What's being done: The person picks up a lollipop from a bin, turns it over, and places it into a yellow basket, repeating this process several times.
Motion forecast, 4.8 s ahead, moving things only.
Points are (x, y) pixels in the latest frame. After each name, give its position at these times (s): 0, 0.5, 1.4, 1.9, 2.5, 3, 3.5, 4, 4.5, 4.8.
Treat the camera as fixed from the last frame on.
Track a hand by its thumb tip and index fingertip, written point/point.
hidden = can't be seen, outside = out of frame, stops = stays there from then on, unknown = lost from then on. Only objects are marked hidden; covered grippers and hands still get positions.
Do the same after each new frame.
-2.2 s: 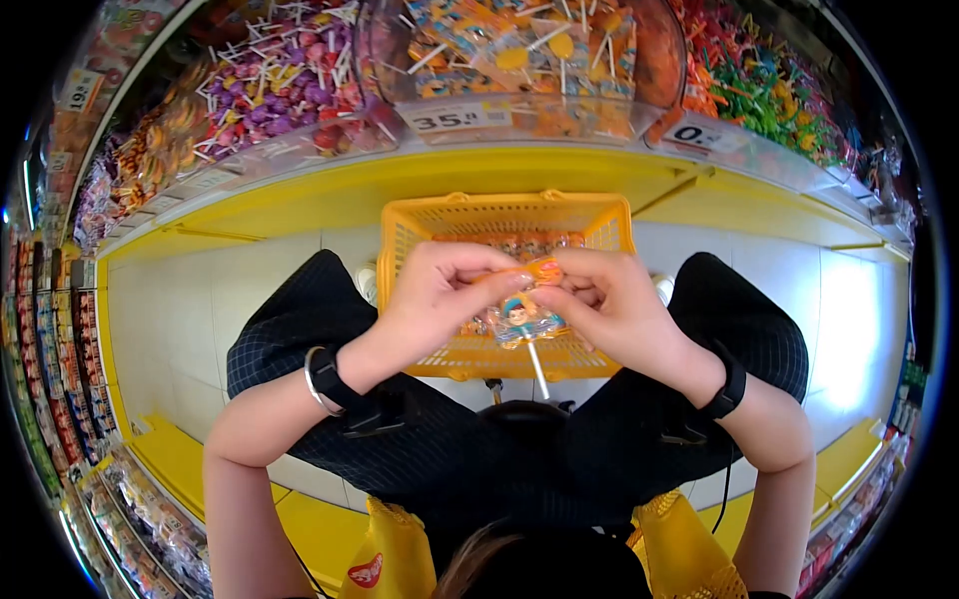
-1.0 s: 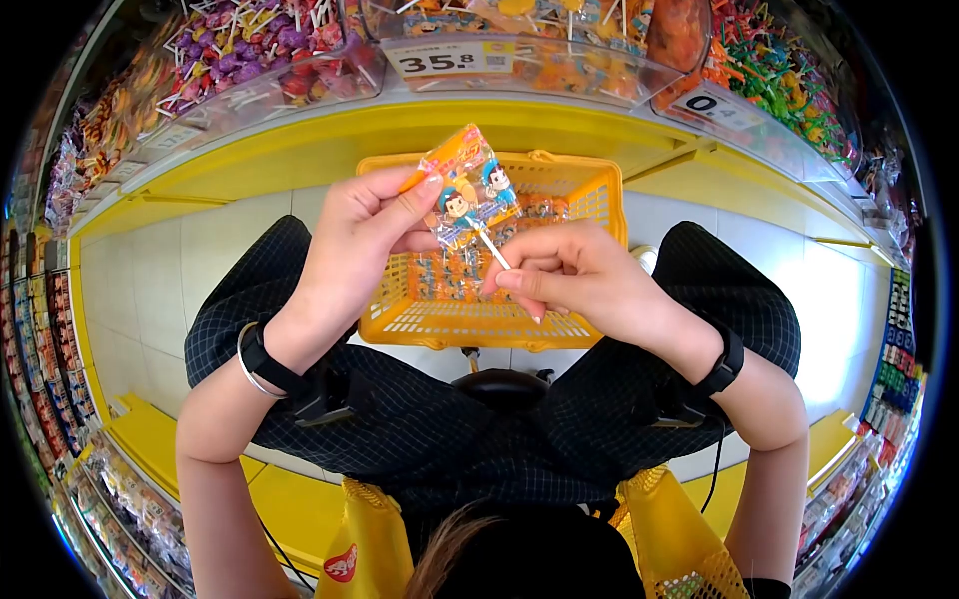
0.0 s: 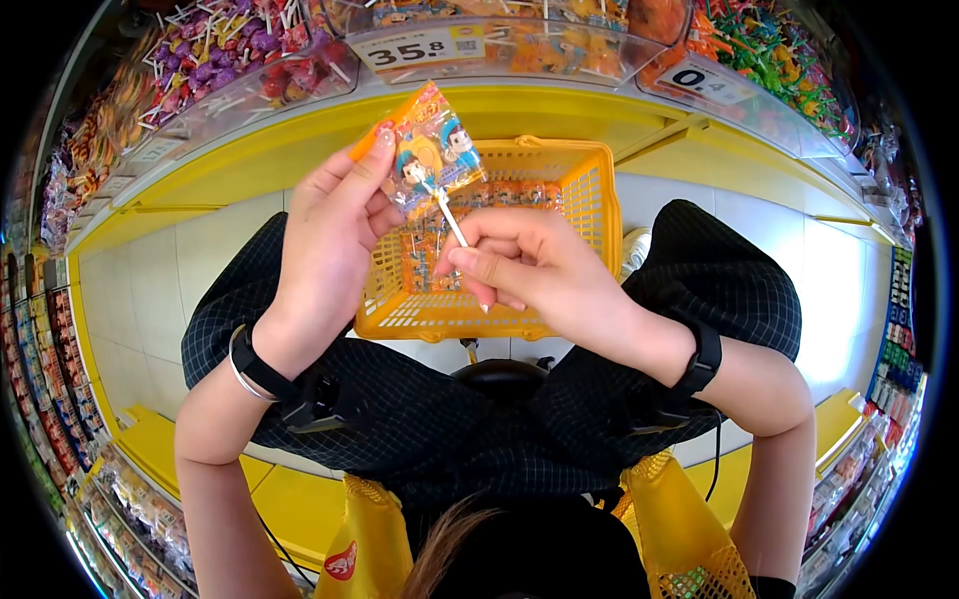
orange cartoon-wrapped lollipop: (424, 154) (431, 173) (464, 218) (448, 249) hidden hidden hidden hidden hidden hidden
left hand: (378, 137)/(411, 134) (388, 145)/(412, 135) (442, 225)/(451, 191) (445, 254)/(439, 231) (406, 230)/(413, 226) (408, 239)/(406, 227) (419, 246)/(411, 246) (414, 256)/(409, 249) (395, 239)/(397, 226) (422, 231)/(426, 225)
right hand: (462, 257)/(454, 274) (458, 271)/(450, 286) (483, 197)/(482, 194) (498, 223)/(487, 212) (578, 191)/(545, 168) (643, 181)/(615, 158) (636, 185)/(612, 166) (631, 187)/(605, 174) (618, 181)/(597, 177) (594, 164)/(580, 155)

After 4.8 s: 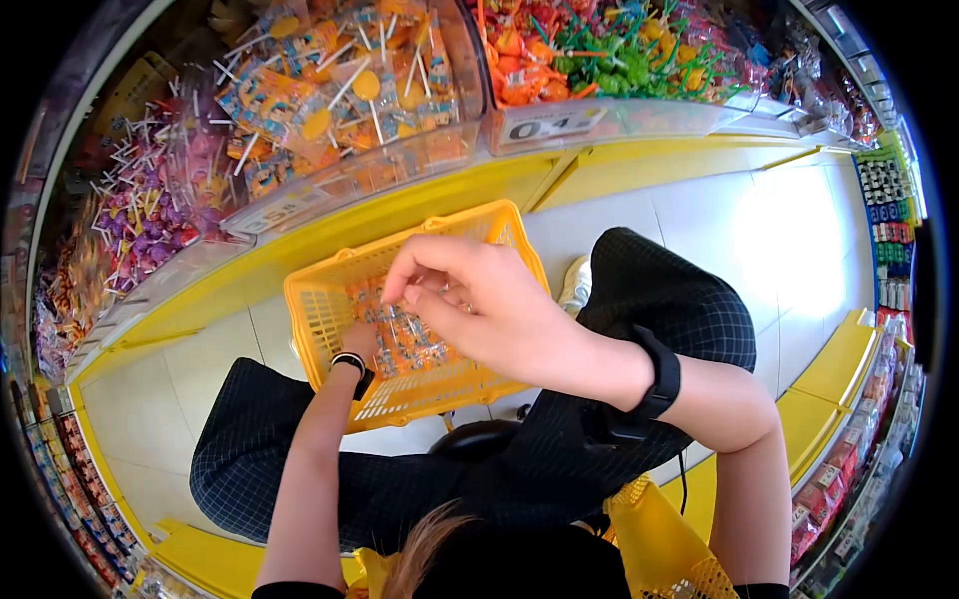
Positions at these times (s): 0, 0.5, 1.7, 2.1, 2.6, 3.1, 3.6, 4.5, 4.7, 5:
orange cartoon-wrapped lollipop: (316, 123) (316, 123) (270, 226) (343, 289) (372, 325) (391, 344) (384, 350) (341, 333) (331, 331) (322, 330)
left hand: (376, 326)/(379, 318) (362, 359)/(353, 352) (239, 262)/(261, 225) (318, 302)/(336, 276) (351, 326)/(357, 299) (376, 363)/(379, 327) (365, 354)/(370, 320) (302, 326)/(327, 310) (293, 319)/(322, 298) (287, 317)/(315, 294)
right hand: (413, 291)/(400, 287) (381, 117)/(360, 111) (304, 287)/(268, 260) (348, 310)/(375, 303) (383, 333)/(395, 322) (414, 361)/(414, 339) (420, 359)/(422, 342) (386, 381)/(392, 381) (373, 386)/(379, 383) (361, 390)/(371, 397)

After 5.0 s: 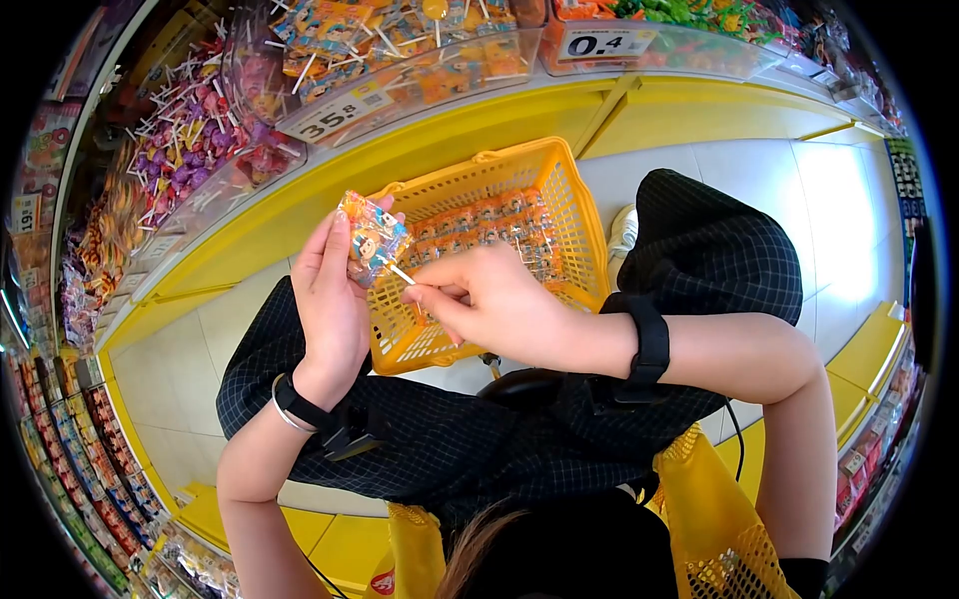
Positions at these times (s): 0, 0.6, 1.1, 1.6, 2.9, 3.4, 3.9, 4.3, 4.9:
orange cartoon-wrapped lollipop: (372, 240) (377, 231) (423, 262) (411, 253) (423, 282) (429, 276) hidden hidden hidden
left hand: (337, 211)/(368, 193) (343, 204)/(374, 187) (386, 230)/(419, 219) (327, 215)/(360, 227) (411, 289)/(412, 268) (426, 274)/(422, 264) (436, 282)/(427, 282) (441, 283)/(435, 279) (407, 246)/(394, 243)
right hand: (417, 289)/(426, 302) (423, 289)/(438, 295) (443, 267)/(457, 273) (437, 257)/(449, 266) (472, 220)/(477, 211) (490, 209)/(494, 202) (487, 218)/(485, 208) (492, 204)/(487, 196) (459, 78)/(453, 70)

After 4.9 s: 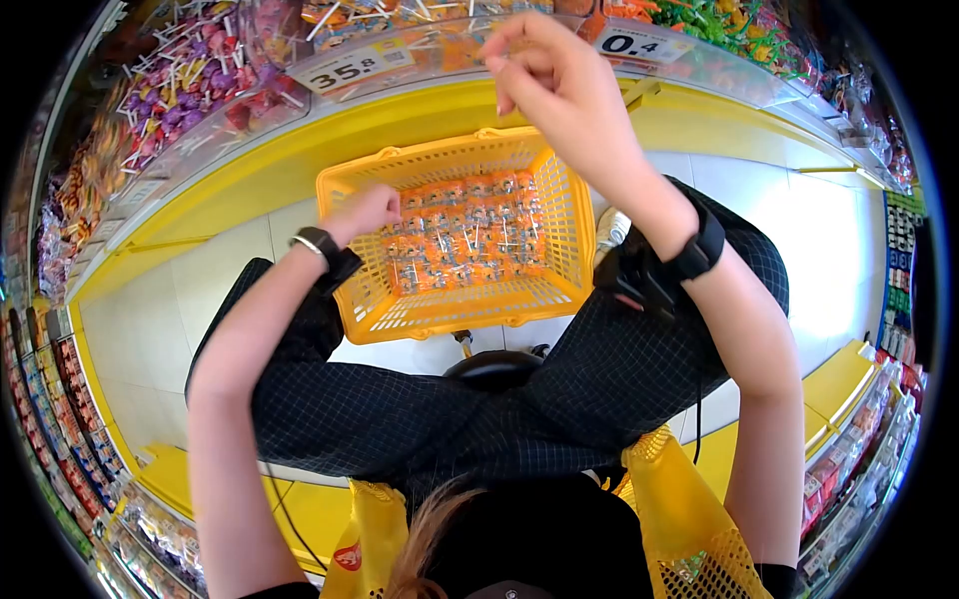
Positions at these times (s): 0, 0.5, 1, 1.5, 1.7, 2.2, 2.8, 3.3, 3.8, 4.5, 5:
orange cartoon-wrapped lollipop: hidden outside outside outside outside outside outside (426, 170) (440, 176) (455, 197) (431, 207)
left hand: (399, 213)/(386, 209) (417, 301)/(412, 268) (410, 305)/(404, 263) (401, 288)/(403, 245) (415, 295)/(422, 251) (413, 283)/(424, 244) (390, 149)/(407, 94) (415, 164)/(427, 150) (429, 165)/(430, 167) (456, 227)/(433, 181) (453, 222)/(433, 180)
right hand: (503, 53)/(499, 44) outside (464, 1)/outside outside outside outside outside (462, 164)/(483, 161) (459, 188)/(470, 169) (468, 184)/(475, 176) (445, 191)/(453, 182)

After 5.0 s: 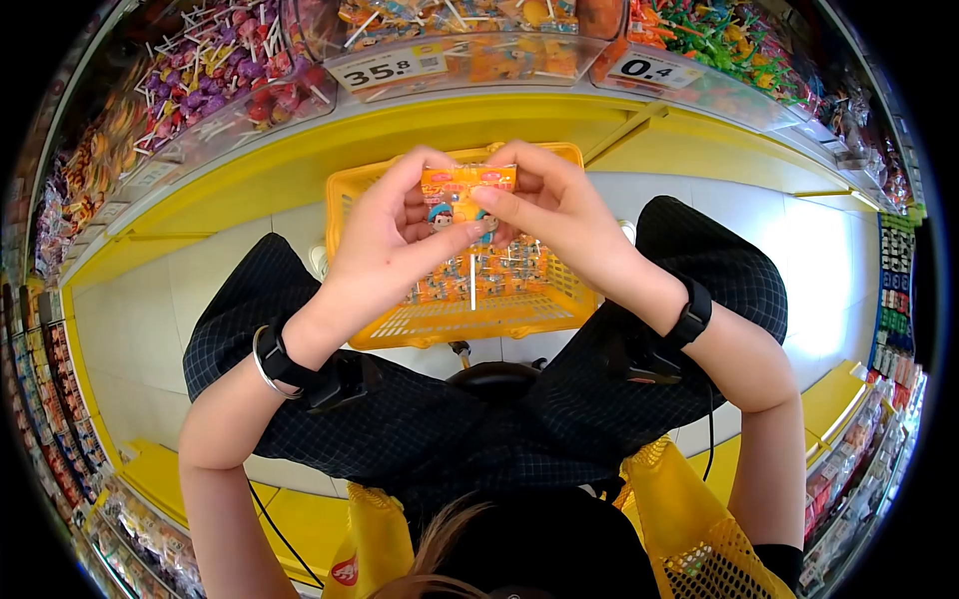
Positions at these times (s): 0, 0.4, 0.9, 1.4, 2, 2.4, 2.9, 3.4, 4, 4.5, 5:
orange cartoon-wrapped lollipop: (466, 204) (474, 211) (479, 216) (421, 139) (455, 167) (445, 151) (430, 137) (436, 121) (461, 167) (485, 150) (477, 226)
left hand: (480, 223)/(462, 181) (489, 222)/(474, 185) (479, 198)/(477, 181) (397, 117)/(413, 110) (436, 123)/(453, 120) (430, 113)/(445, 110) (401, 91)/(415, 84) (403, 87)/(415, 67) (467, 177)/(454, 114) (475, 169)/(466, 140) (477, 241)/(484, 211)
right hand: (474, 191)/(480, 184) (491, 197)/(512, 198) (493, 195)/(511, 197) (473, 215)/(463, 233) (504, 198)/(494, 210) (495, 213)/(493, 224) (489, 196)/(486, 212) (490, 190)/(485, 209) (487, 181)/(499, 179) (496, 169)/(518, 165) (514, 205)/(492, 181)

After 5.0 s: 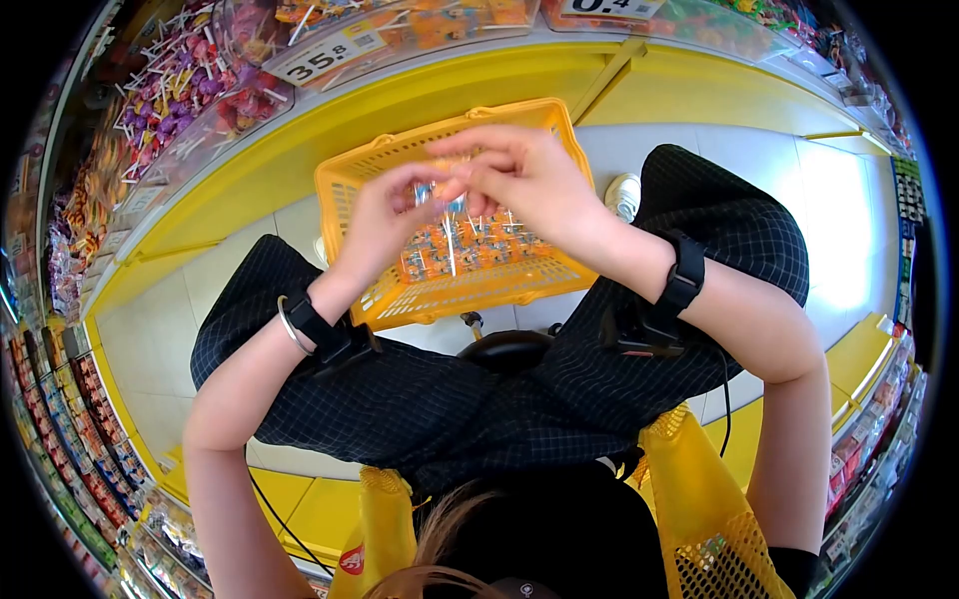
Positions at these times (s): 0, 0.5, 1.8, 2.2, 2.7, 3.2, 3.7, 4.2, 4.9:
orange cartoon-wrapped lollipop: hidden hidden hidden hidden hidden hidden outside (314, 56) (428, 138)
left hand: (447, 210)/(452, 178) (436, 222)/(436, 212) (439, 225)/(430, 222) (432, 226)/(431, 229) (458, 273)/(431, 266) (429, 249)/(416, 234) (387, 160)/(399, 136) (288, 74)/(315, 58) (400, 124)/(397, 139)
right hand: (465, 167)/(439, 146) (491, 157)/(455, 142) (529, 92)/(493, 74) (517, 3)/outside outside outside/(422, 5) outside (420, 120)/(417, 151) (433, 117)/(452, 118)

